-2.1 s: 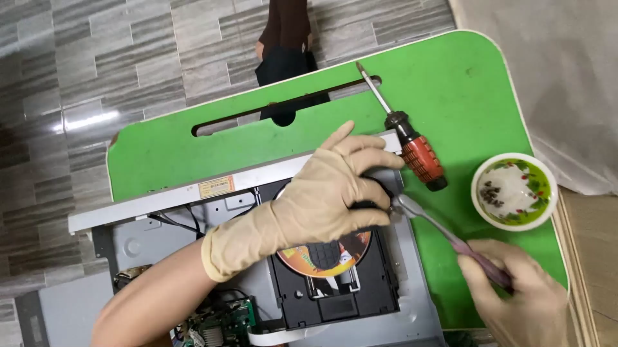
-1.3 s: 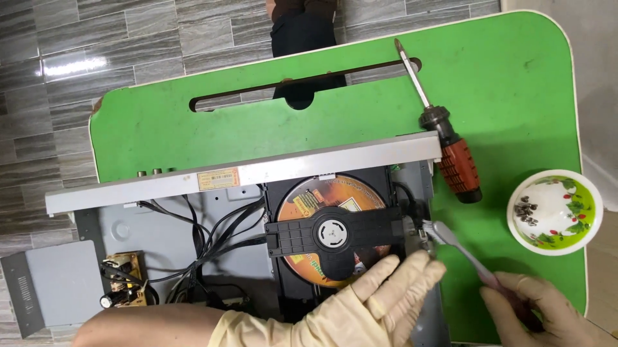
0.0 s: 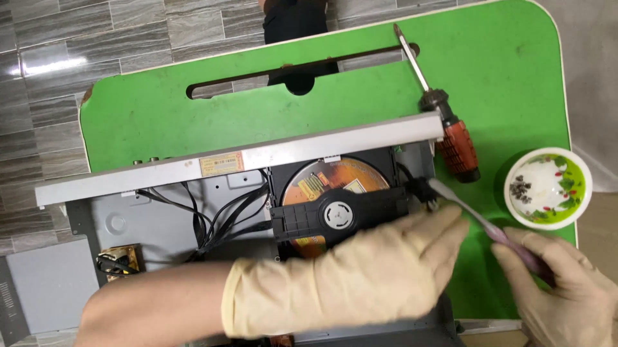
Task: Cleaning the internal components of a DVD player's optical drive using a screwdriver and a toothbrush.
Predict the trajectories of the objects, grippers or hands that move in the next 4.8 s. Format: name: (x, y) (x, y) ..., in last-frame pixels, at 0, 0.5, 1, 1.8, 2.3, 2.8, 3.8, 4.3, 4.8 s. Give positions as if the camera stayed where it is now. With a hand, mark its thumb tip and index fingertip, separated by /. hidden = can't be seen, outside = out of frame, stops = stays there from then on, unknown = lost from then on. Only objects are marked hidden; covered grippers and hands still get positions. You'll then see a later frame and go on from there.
pink and white toothbrush: (491, 229) (485, 268) (474, 237) (464, 241) (474, 244) (478, 245) (489, 258) (459, 189) (449, 204)
black wired power switch: (422, 191) (422, 192) (424, 161) (420, 168) (420, 166) (418, 169) (421, 194) (410, 192) (412, 196)
left hand: (438, 261)/(462, 241) (464, 180)/(463, 158) (419, 160)/(438, 150) (416, 165)/(433, 159) (419, 160)/(441, 150) (418, 156)/(441, 159) (421, 201)/(437, 187) (358, 247)/(417, 207) (406, 268)/(421, 212)
right hand: (498, 247)/(511, 235) (489, 287)/(498, 268) (486, 261)/(489, 246) (472, 274)/(480, 258) (481, 264)/(489, 252) (486, 269)/(493, 254) (497, 292)/(503, 267) (473, 233)/(465, 200) (461, 248)/(461, 211)

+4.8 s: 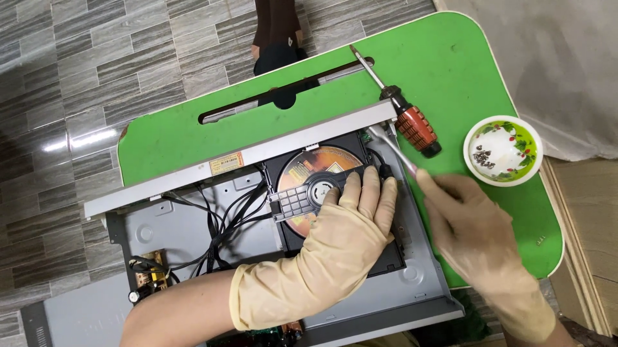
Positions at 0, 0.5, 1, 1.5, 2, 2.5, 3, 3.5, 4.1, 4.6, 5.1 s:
pink and white toothbrush: (411, 168) (423, 179) (400, 177) (408, 173) (399, 162) (385, 160) (382, 167) (444, 216) (441, 249) (453, 213) (441, 200)
black wired power switch: (385, 172) (386, 171) (382, 171) (383, 173) hidden hidden hidden hidden (384, 149) (386, 133) (389, 116)
left hand: (392, 235)/(390, 179) (388, 227)/(391, 179) (375, 218)/(391, 181) (374, 218)/(392, 181) (371, 215)/(392, 180) (377, 210)/(390, 177) (377, 209)/(391, 175) (381, 187)/(381, 174) (381, 140)/(384, 141) (392, 126)/(383, 129) (381, 92)/(385, 97)
right hand: (429, 204)/(421, 171) (441, 216)/(430, 183) (418, 225)/(409, 186) (429, 218)/(419, 179) (427, 194)/(417, 171) (407, 189)/(404, 169) (416, 215)/(409, 187) (458, 247)/(461, 232) (431, 195)/(425, 176) (448, 242)/(473, 246) (458, 239)/(456, 207)

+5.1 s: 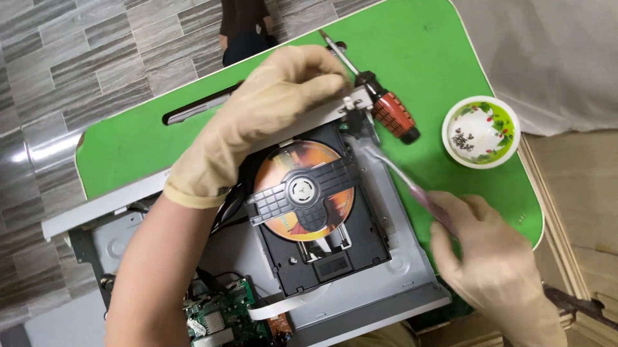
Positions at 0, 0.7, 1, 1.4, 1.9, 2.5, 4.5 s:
pink and white toothbrush: (415, 189) (400, 173) (394, 173) (393, 168) (415, 186) (455, 245) (508, 231)
black wired power switch: (352, 108) (334, 105) stops
left hand: (342, 82)/(347, 88) (314, 78)/(324, 79) (308, 78)/(318, 79) (315, 72)/(319, 79) (310, 73)/(317, 82) (310, 73)/(315, 81) (312, 78)/(325, 93)
right hand: (434, 227)/(430, 195) (423, 207)/(409, 172) (418, 201)/(402, 170) (421, 205)/(406, 175) (433, 219)/(420, 189) (495, 274)/(470, 235) (526, 230)/(544, 229)

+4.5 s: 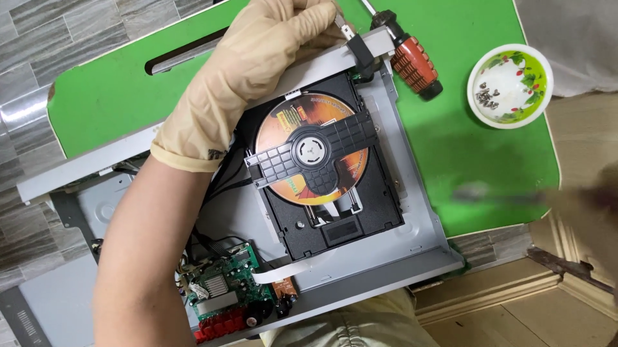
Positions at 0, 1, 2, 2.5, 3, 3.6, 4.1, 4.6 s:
pink and white toothbrush: (517, 199) (468, 200) (438, 202) (492, 188) (451, 226) (467, 189) (437, 158) (430, 175)
black wired power switch: (357, 46) (341, 49) (345, 49) (339, 52) (342, 53) (342, 53) (332, 73) (336, 73)
left hand: (337, 10)/(349, 32) (333, 11)/(341, 36) (334, 12)/(335, 26) (333, 11)/(338, 26) (332, 13)/(333, 24) (330, 10)/(332, 18) (338, 28)/(342, 36) (345, 28)/(348, 29)
right hand: (537, 197)/(555, 197) (520, 237)/(483, 207) (471, 238)/(441, 207) (524, 236)/(503, 203) (492, 273)/(462, 228) (490, 226)/(486, 193) (458, 180)/(470, 146) (453, 100)/(456, 82)

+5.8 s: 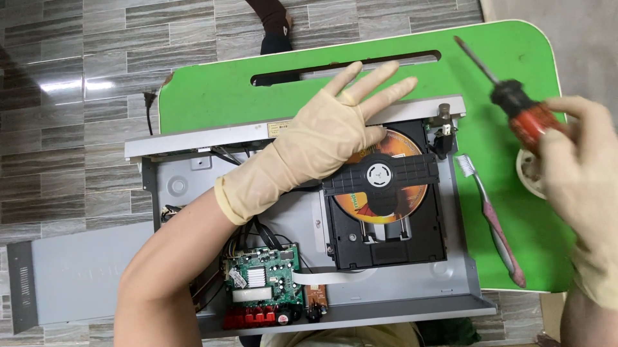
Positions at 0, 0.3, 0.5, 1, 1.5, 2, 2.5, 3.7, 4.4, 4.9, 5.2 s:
red and black screwdriver: (514, 101) (560, 166) (567, 223) (489, 238) (492, 243) (491, 246) (485, 255) (454, 249) (428, 258) stops
small metal screw: hidden hidden hidden (439, 124) (468, 134) (477, 138) (519, 169) (472, 150) (419, 155) stops
left hand: (382, 139)/(391, 126) (381, 131)/(405, 100) (391, 126)/(395, 122) (428, 128)/(452, 124) (457, 140)/(482, 140) (469, 146)/(492, 149) (506, 180)/(544, 186) (464, 285)/(469, 227) (435, 285)/(447, 248) stops
right hand: (551, 134)/(546, 108) (612, 216)/(576, 188) (604, 279)/(578, 215) (500, 298)/(522, 243) (496, 296)/(527, 249) (492, 301)/(518, 247) (471, 285)/(482, 255) (434, 284)/(447, 245) (445, 173)/(456, 145) (435, 149)/(450, 130) (437, 150)/(444, 135)

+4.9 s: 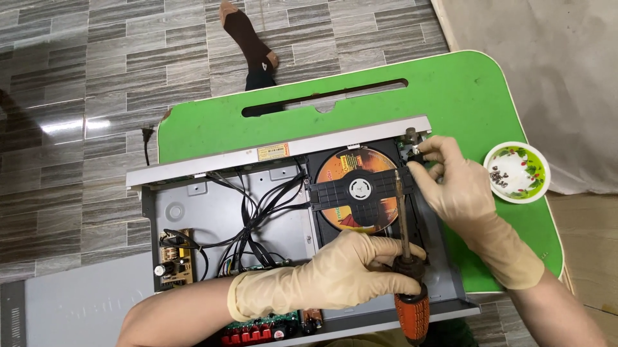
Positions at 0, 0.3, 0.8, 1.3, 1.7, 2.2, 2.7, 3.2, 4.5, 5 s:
red and black screwdriver: (408, 266) (409, 264) (404, 262) (393, 258) (392, 264) (389, 260) stops
small metal screw: (397, 174) (397, 173) (389, 172) (378, 170) (377, 176) stops
left hand: (416, 289)/(426, 256) (417, 288)/(427, 256) (410, 280)/(422, 255) (398, 269)/(410, 251) (400, 275)/(407, 263) (371, 251)/(378, 234) (387, 142)/(392, 116) (395, 134)/(409, 118) (396, 133)/(406, 116) (393, 132)/(404, 122)
right hand: (411, 164)/(422, 148) (412, 165)/(417, 152) (413, 168)/(424, 157) (421, 208)/(422, 205) (397, 307)/(405, 232) (381, 306)/(399, 234) (419, 180)/(434, 156) (417, 166)/(421, 140) (411, 171)/(414, 154) (415, 172)/(424, 167)

